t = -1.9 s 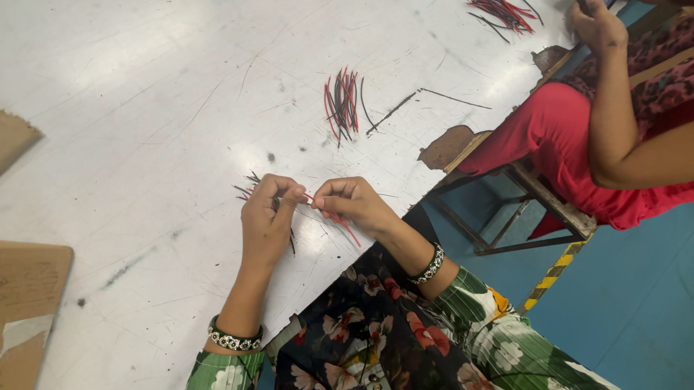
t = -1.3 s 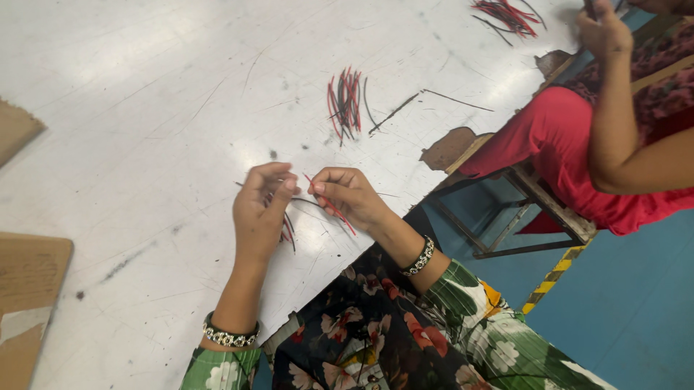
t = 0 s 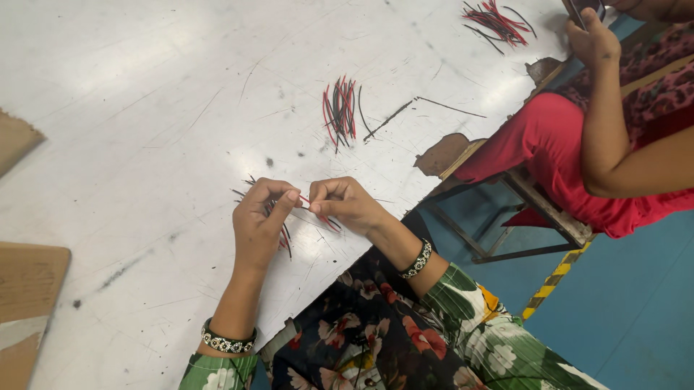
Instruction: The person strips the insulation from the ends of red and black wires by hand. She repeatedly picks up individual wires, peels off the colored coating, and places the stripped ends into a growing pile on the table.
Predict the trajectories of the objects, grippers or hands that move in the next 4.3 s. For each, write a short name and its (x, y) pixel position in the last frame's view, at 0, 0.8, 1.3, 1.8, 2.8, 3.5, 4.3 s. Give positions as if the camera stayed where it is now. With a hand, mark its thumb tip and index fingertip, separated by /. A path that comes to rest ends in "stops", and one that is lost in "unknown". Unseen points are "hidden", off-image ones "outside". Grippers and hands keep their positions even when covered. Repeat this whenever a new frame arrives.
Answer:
red wire: (321, 212) (326, 227) (322, 230) (323, 221) (322, 216) (320, 222) (314, 216)
right hand: (313, 208)/(320, 211) (318, 223)/(319, 224) (317, 229)/(330, 220) (320, 207)/(313, 214) (318, 200)/(318, 209) (319, 217)/(323, 217) (317, 220)/(318, 217)

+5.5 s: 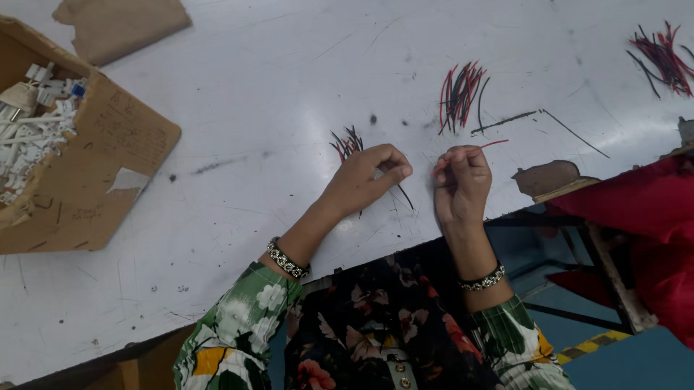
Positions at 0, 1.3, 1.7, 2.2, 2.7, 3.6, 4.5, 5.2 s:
red wire: (473, 149) (457, 159) (454, 146) (518, 112) hidden hidden hidden hidden
left hand: (410, 171)/(404, 172) (409, 180)/(405, 178) (410, 176)/(405, 177) (398, 149)/(398, 146) (378, 137)/(380, 132) (390, 152)/(387, 151) (396, 161)/(390, 165) (392, 156)/(387, 161)
right hand: (458, 151)/(458, 155) (428, 165)/(431, 158) (436, 161)/(434, 146) (513, 117)/(521, 114) (445, 130)/(450, 127) (400, 172)/(405, 168) (397, 187)/(403, 184) (401, 188)/(406, 188)

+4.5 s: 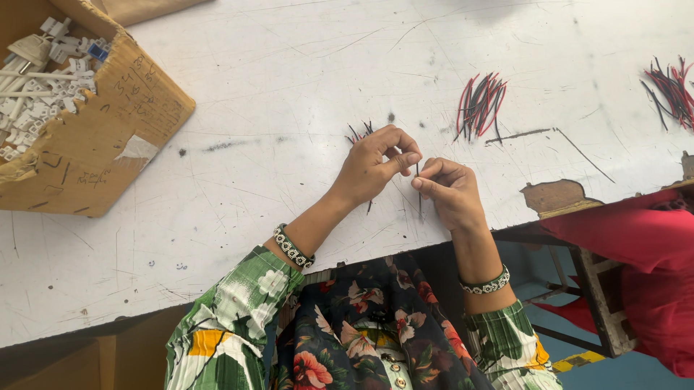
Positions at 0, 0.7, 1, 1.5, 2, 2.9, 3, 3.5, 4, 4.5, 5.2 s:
black wire: (419, 188) (421, 183) (420, 180) (422, 181) (421, 183) (475, 154) (475, 155) (469, 155) (452, 155) (464, 160) (517, 137)
left hand: (420, 156)/(413, 159) (417, 151)/(410, 156) (416, 149)/(410, 154) (416, 146)/(408, 153) (414, 144)/(408, 150) (431, 187)/(425, 183) (433, 189)/(426, 186) (430, 181)/(423, 181) (430, 177)/(426, 175) (429, 176)/(425, 178) (435, 179)/(428, 182)
right hand: (416, 182)/(422, 181) (420, 184)/(424, 185) (422, 180)/(417, 179) (417, 188)/(419, 190) (411, 189)/(428, 188) (471, 160)/(466, 158) (470, 160)/(467, 159) (447, 168)/(451, 163) (447, 170)/(447, 153) (446, 168)/(447, 155) (496, 148)/(494, 139)

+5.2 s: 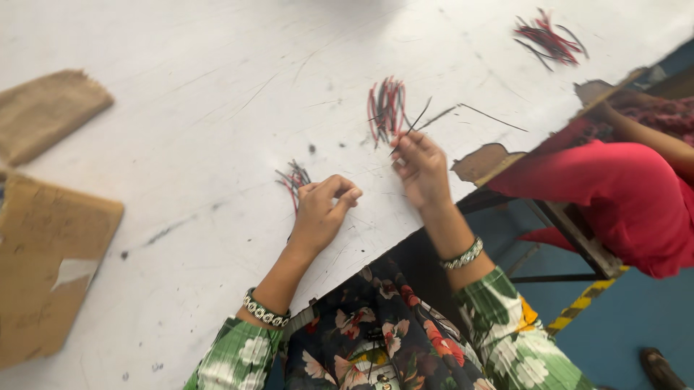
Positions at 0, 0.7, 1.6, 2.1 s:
bunch of red and black wires: (296, 186) (296, 186) (320, 172) (336, 172)
left hand: (358, 191)/(355, 195) (349, 171)/(345, 179) (293, 143)/(295, 152) (304, 151)/(303, 159)
right hand: (403, 142)/(401, 134) (410, 109)/(416, 112) (333, 177)/(337, 160) (352, 172)/(351, 163)

